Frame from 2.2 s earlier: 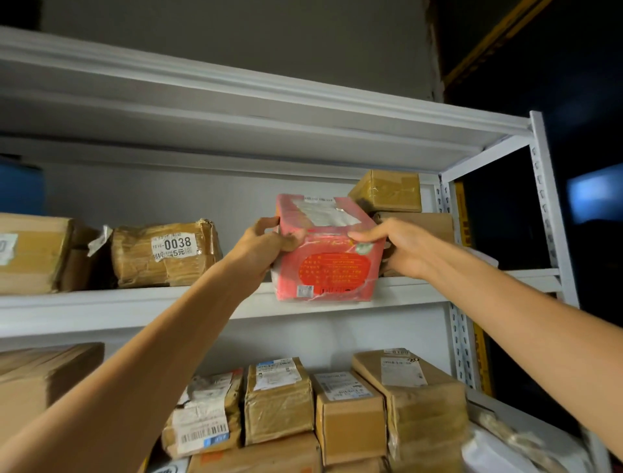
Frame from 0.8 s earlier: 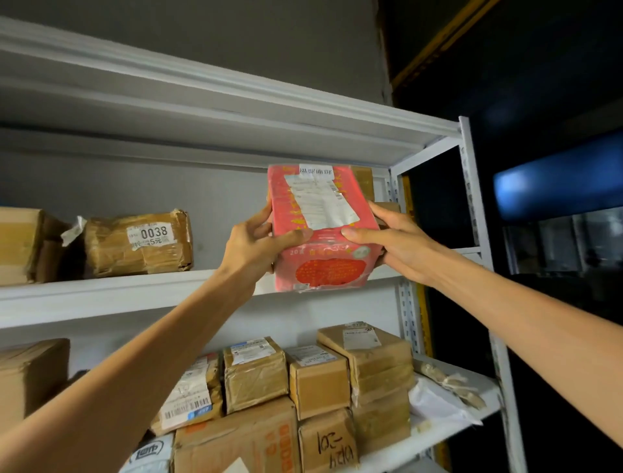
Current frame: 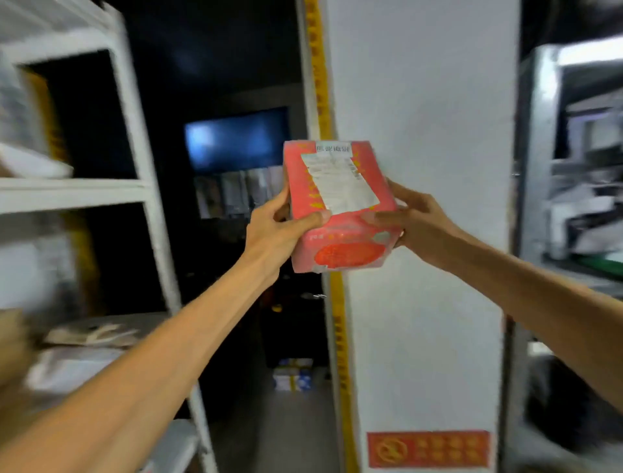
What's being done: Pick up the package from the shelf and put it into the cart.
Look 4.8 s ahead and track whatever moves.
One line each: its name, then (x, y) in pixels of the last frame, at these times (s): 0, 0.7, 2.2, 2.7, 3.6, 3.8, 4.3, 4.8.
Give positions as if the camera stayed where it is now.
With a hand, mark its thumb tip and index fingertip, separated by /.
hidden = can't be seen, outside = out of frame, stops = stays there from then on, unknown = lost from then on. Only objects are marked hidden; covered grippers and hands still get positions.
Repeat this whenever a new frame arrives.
pink plastic-wrapped package: (341, 206) outside outside outside outside outside stops
left hand: (330, 218)/(315, 184) outside outside outside outside outside outside (620, 408)/(603, 400)
right hand: (365, 221)/(359, 185) outside outside outside outside outside outside outside

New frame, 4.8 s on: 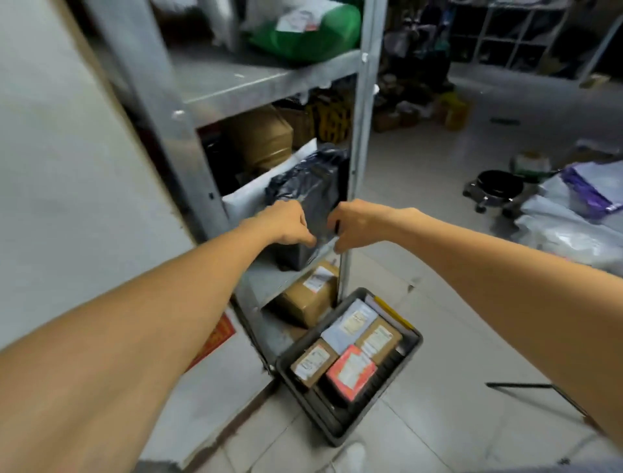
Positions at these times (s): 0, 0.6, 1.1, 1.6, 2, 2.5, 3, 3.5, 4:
left hand: (314, 245)/(302, 240) outside unknown
right hand: (334, 249)/(334, 237) outside unknown

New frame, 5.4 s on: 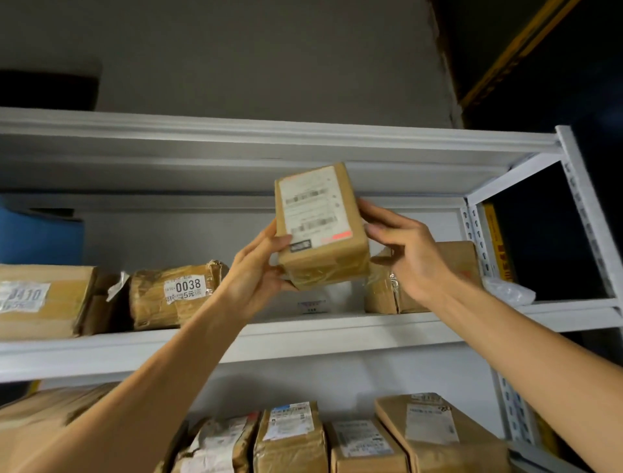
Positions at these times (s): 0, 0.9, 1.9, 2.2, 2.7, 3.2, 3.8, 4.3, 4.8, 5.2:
small brown box with yellowish tape: (319, 226) (298, 274) (297, 293) (287, 294) stops
brown cardboard box with red stamp: (433, 278) (433, 278) (433, 278) (433, 278) (432, 276) (428, 276) (417, 249) (423, 243) (411, 234) (504, 224)
left hand: (295, 240)/(299, 220) (293, 280)/(280, 264) (291, 288)/(290, 240) (362, 285)/(354, 248) (418, 264)/(390, 241) (404, 245)/(398, 253) (398, 279)/(381, 254) (404, 284)/(370, 236) (388, 296)/(358, 238) (473, 306)/(423, 231)
right hand: (361, 232)/(354, 200) (302, 289)/(312, 242) (297, 306)/(316, 257) (415, 298)/(416, 261) (449, 266)/(468, 252) (441, 241)/(449, 248) (455, 278)/(452, 246) (456, 287)/(462, 241) (450, 289)/(457, 229) (569, 304)/(587, 204)

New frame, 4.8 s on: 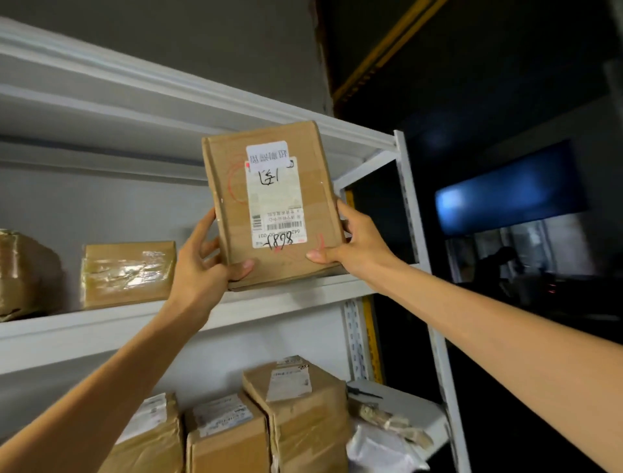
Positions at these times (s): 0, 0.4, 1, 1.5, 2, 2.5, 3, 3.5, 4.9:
brown cardboard box with red stamp: (275, 205) (345, 196) hidden hidden hidden hidden hidden hidden hidden
left hand: (251, 266)/(221, 206) (322, 268)/(285, 200) outside unknown
right hand: (307, 257)/(316, 202) (386, 260)/(402, 183) unknown

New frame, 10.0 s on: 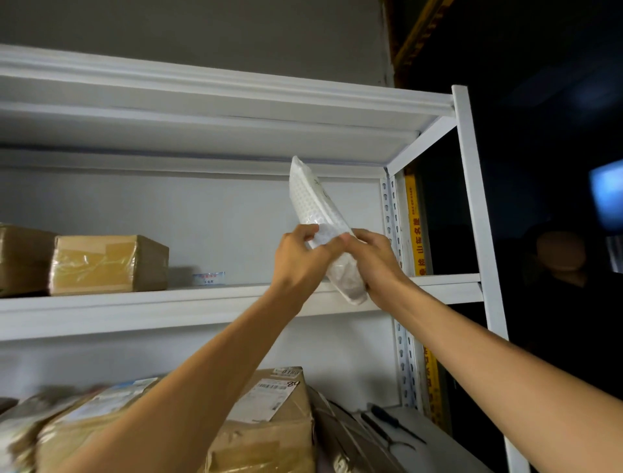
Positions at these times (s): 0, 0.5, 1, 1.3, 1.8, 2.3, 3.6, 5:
white bubble mailer: (327, 230) (309, 241) (303, 270) (307, 271) (305, 274) hidden hidden hidden
left hand: (345, 234)/(320, 225) (308, 246)/(301, 237) (307, 254)/(295, 265) (309, 253)/(291, 255) (192, 314)/(182, 296) outside outside outside
right hand: (336, 236)/(333, 237) (312, 248)/(313, 232) (310, 267)/(307, 264) (312, 261)/(319, 256) (224, 316)/(225, 296) outside outside outside

